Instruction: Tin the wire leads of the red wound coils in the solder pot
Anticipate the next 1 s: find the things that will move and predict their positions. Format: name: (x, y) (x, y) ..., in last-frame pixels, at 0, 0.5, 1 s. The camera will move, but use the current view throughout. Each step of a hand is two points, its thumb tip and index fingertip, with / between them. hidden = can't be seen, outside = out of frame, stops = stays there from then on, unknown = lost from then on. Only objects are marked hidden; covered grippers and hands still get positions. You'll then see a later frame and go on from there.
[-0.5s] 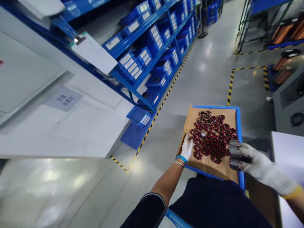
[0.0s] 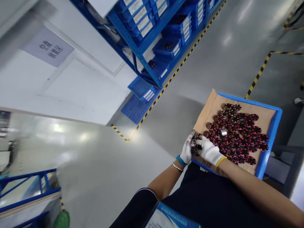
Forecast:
left hand: (187, 139)/(194, 131) (203, 155)/(193, 138) (204, 149)/(197, 137)
right hand: (196, 151)/(193, 146) (197, 150)/(191, 144) outside

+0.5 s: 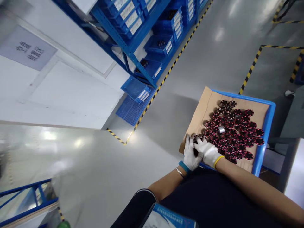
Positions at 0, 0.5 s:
left hand: (203, 153)/(192, 137) (204, 147)/(196, 135)
right hand: (197, 149)/(190, 143) outside

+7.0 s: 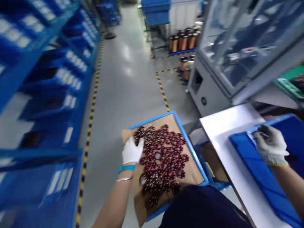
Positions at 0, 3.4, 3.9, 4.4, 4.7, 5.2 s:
bunch of wound coils: hidden hidden hidden (250, 165) (195, 178) (188, 179)
left hand: (143, 139)/(136, 135) (187, 181)/(180, 172) (190, 176)/(183, 167) (187, 168)/(180, 156) (191, 191)/(175, 173) (192, 184)/(179, 173)

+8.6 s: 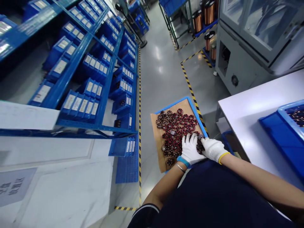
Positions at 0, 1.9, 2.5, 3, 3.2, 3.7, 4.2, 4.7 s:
bunch of wound coils: (200, 144) (204, 150) stops
small bunch of wound coils: hidden hidden hidden (300, 157) outside outside outside hidden

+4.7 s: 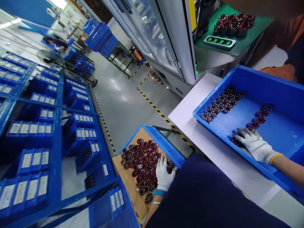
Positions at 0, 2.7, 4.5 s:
left hand: (172, 167)/(166, 157) (170, 172)/(157, 163) (145, 172)/(139, 165)

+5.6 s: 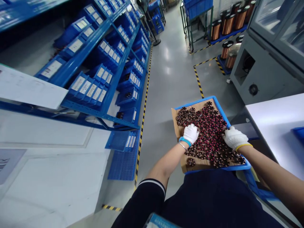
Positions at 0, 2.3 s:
blue tray lined with brown paper: (207, 136) (200, 132)

